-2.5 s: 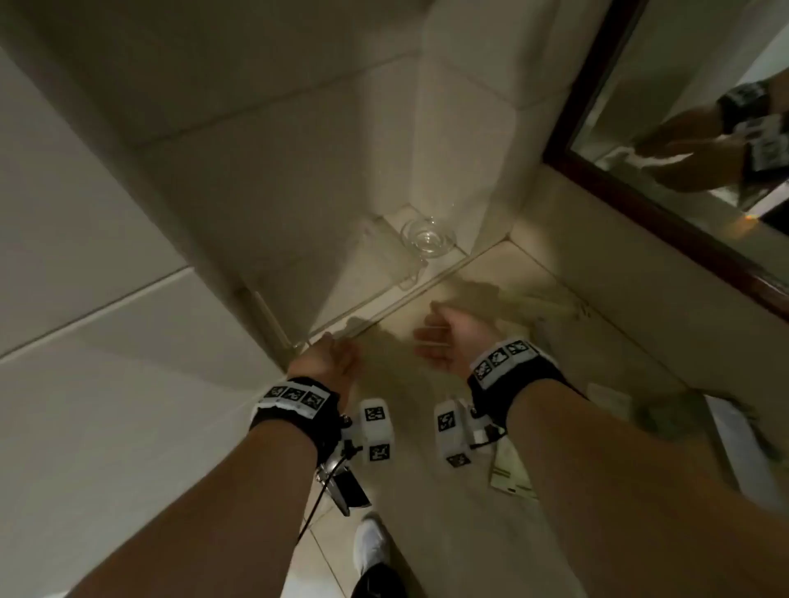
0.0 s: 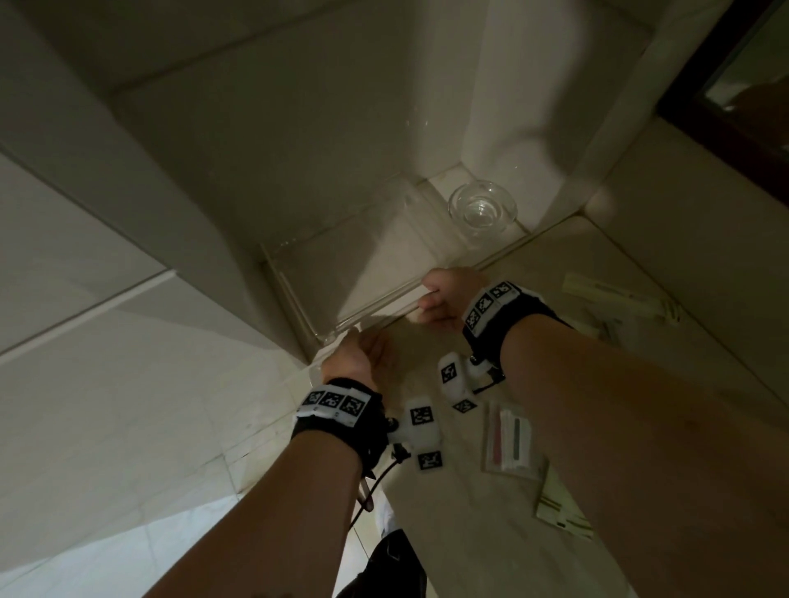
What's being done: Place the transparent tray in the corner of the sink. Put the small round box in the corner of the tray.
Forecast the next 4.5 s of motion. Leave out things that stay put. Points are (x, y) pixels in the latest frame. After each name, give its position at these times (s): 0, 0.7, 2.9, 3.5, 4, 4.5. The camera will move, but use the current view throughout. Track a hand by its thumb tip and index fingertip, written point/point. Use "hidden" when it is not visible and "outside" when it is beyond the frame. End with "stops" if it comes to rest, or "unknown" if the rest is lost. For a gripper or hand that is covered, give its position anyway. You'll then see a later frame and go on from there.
transparent tray: (364, 269) (362, 267) (436, 361) (437, 403) stops
left hand: (360, 330)/(376, 332) (351, 332)/(366, 333) (425, 480)/(414, 464) (600, 454)/(613, 468) (604, 337)/(599, 344) (624, 350)/(611, 355)
right hand: (423, 279)/(420, 291) (427, 287)/(423, 298) (625, 453)/(601, 457) (778, 465)/(730, 472) (672, 370)/(657, 374) (636, 357)/(629, 364)

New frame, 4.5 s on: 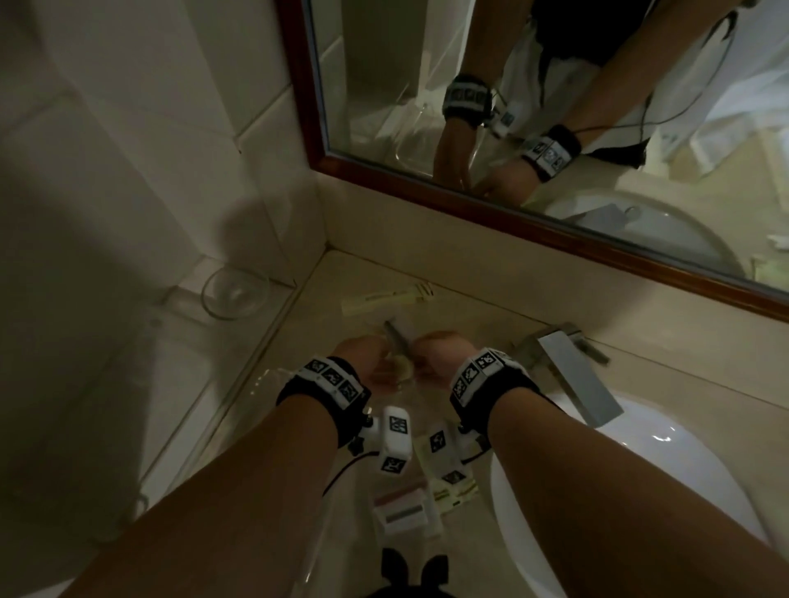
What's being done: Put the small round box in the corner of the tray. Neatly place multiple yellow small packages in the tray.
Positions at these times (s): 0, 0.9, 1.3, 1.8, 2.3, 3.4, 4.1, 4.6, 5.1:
small round white box: (402, 367) (327, 338) (284, 326) (232, 296) (247, 285) (242, 291) stops
left hand: (394, 349)/(395, 354) (324, 344)/(328, 329) (299, 334)/(283, 321) (245, 300)/(225, 288) (259, 293)/(234, 284) (383, 322)/(378, 326) (407, 500)/(413, 499) (419, 483)/(416, 470) (427, 443)/(439, 464)
right hand: (407, 348)/(406, 355) (335, 334)/(336, 330) (297, 332)/(296, 324) (289, 293)/(288, 296) (363, 288)/(362, 293) (493, 311)/(485, 316) (488, 456)/(484, 458) (478, 463)/(473, 466) (479, 451)/(478, 458)

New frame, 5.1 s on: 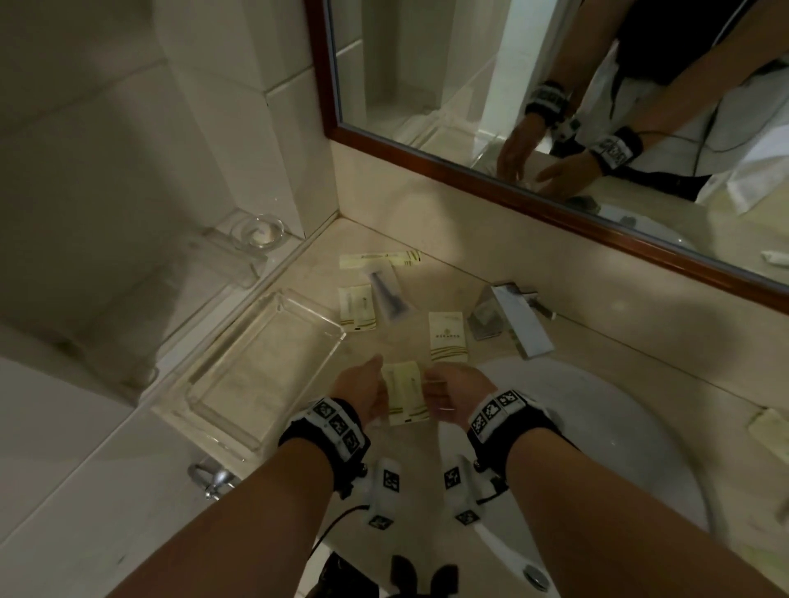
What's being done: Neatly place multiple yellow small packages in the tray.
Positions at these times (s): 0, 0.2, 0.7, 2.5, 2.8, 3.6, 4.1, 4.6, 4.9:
small yellow package: (404, 392) (411, 387) (423, 334) (272, 337) stops
left hand: (382, 356)/(390, 378) (389, 352)/(405, 381) (412, 356)/(399, 352) unknown
right hand: (427, 374)/(425, 379) (422, 372)/(420, 376) (419, 343)/(417, 335) (288, 326)/(288, 321) (304, 312)/(312, 320) (479, 307)/(476, 311) (463, 342)/(472, 333) (462, 328)/(459, 330) (458, 325)/(452, 336)

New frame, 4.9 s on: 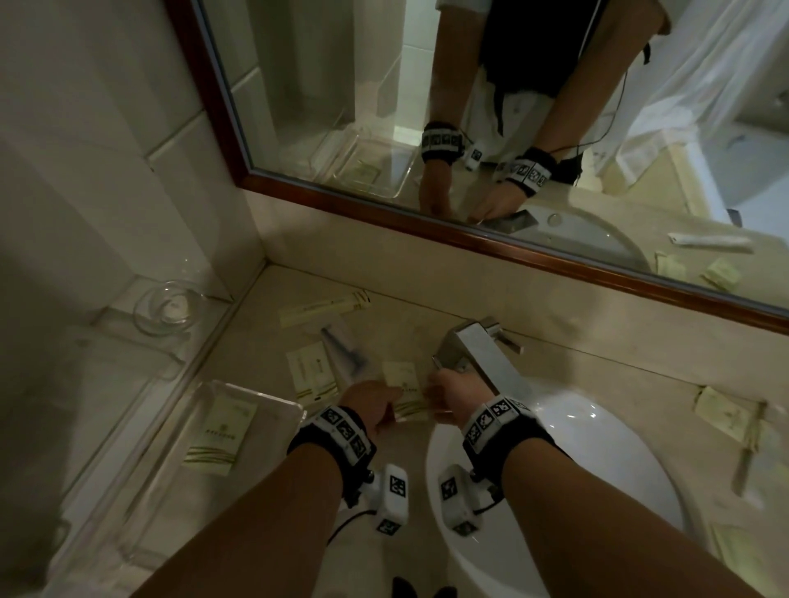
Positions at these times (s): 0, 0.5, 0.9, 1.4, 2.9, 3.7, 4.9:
small yellow package: (403, 388) (409, 403) (400, 409) (386, 386) (252, 457) (254, 445) hidden
left hand: (402, 390)/(402, 397) (381, 394)/(382, 395) (407, 408)/(406, 416) (384, 397)/(382, 396) (209, 481)/(221, 464) (226, 484)/(222, 442) (285, 321)/(291, 346)
right hand: (429, 376)/(425, 390) (431, 384)/(430, 387) (426, 399)/(421, 409) (386, 399)/(389, 398) (258, 433)/(245, 431) (274, 471)/(256, 452) (337, 326)/(334, 349)

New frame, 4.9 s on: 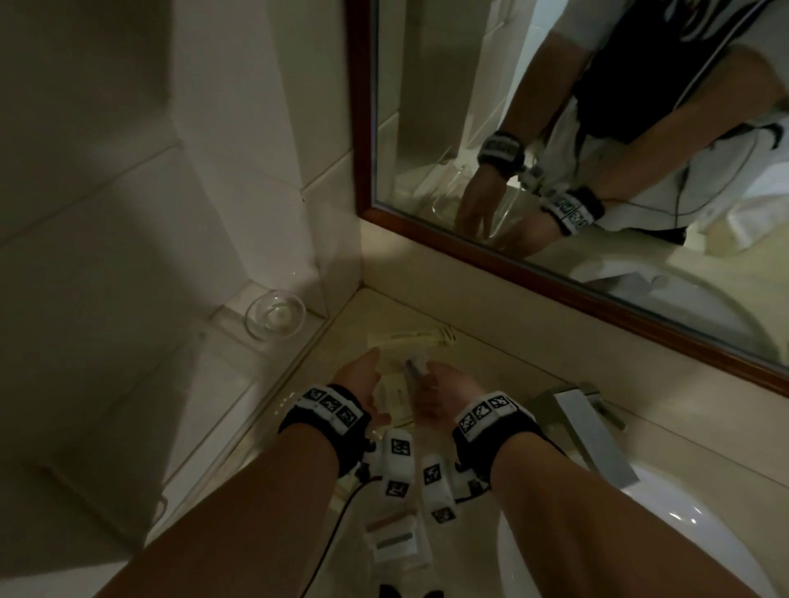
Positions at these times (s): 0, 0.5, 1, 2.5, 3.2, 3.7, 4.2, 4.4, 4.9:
small yellow package: (394, 397) (402, 392) (439, 363) (442, 542) (274, 479) (260, 530) (252, 527) (262, 516) (250, 531)
left hand: (381, 350)/(378, 373) (406, 370)/(401, 393) (445, 347)/(437, 365) outside/(410, 578) (242, 518)/(246, 518) (250, 536)/(252, 506) (220, 520)/(233, 520) (228, 524)/(248, 517) (239, 505)/(253, 499)
right hand: (427, 363)/(423, 386) (421, 361)/(411, 383) (486, 354)/(467, 372) (449, 538)/(457, 508) (296, 503)/(304, 477) (272, 527)/(280, 521) (268, 525)/(287, 505) (272, 520)/(291, 497) (278, 529)/(278, 530)

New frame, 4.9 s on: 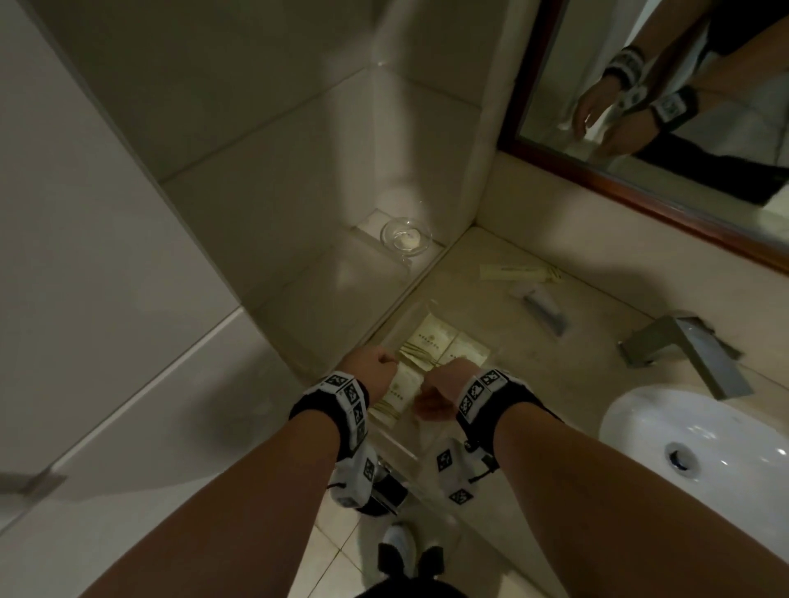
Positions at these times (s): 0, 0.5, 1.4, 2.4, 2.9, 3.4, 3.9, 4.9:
small yellow package: hidden hidden outside outside outside outside (670, 342) (431, 413)
left hand: (399, 364)/(403, 366) (572, 302)/(579, 305) outside outside outside outside (638, 345)/(622, 351) (397, 412)/(402, 427)
right hand: (424, 390)/(421, 393) (620, 336)/(618, 335) outside outside outside outside (676, 322)/(665, 325) (454, 397)/(453, 396)

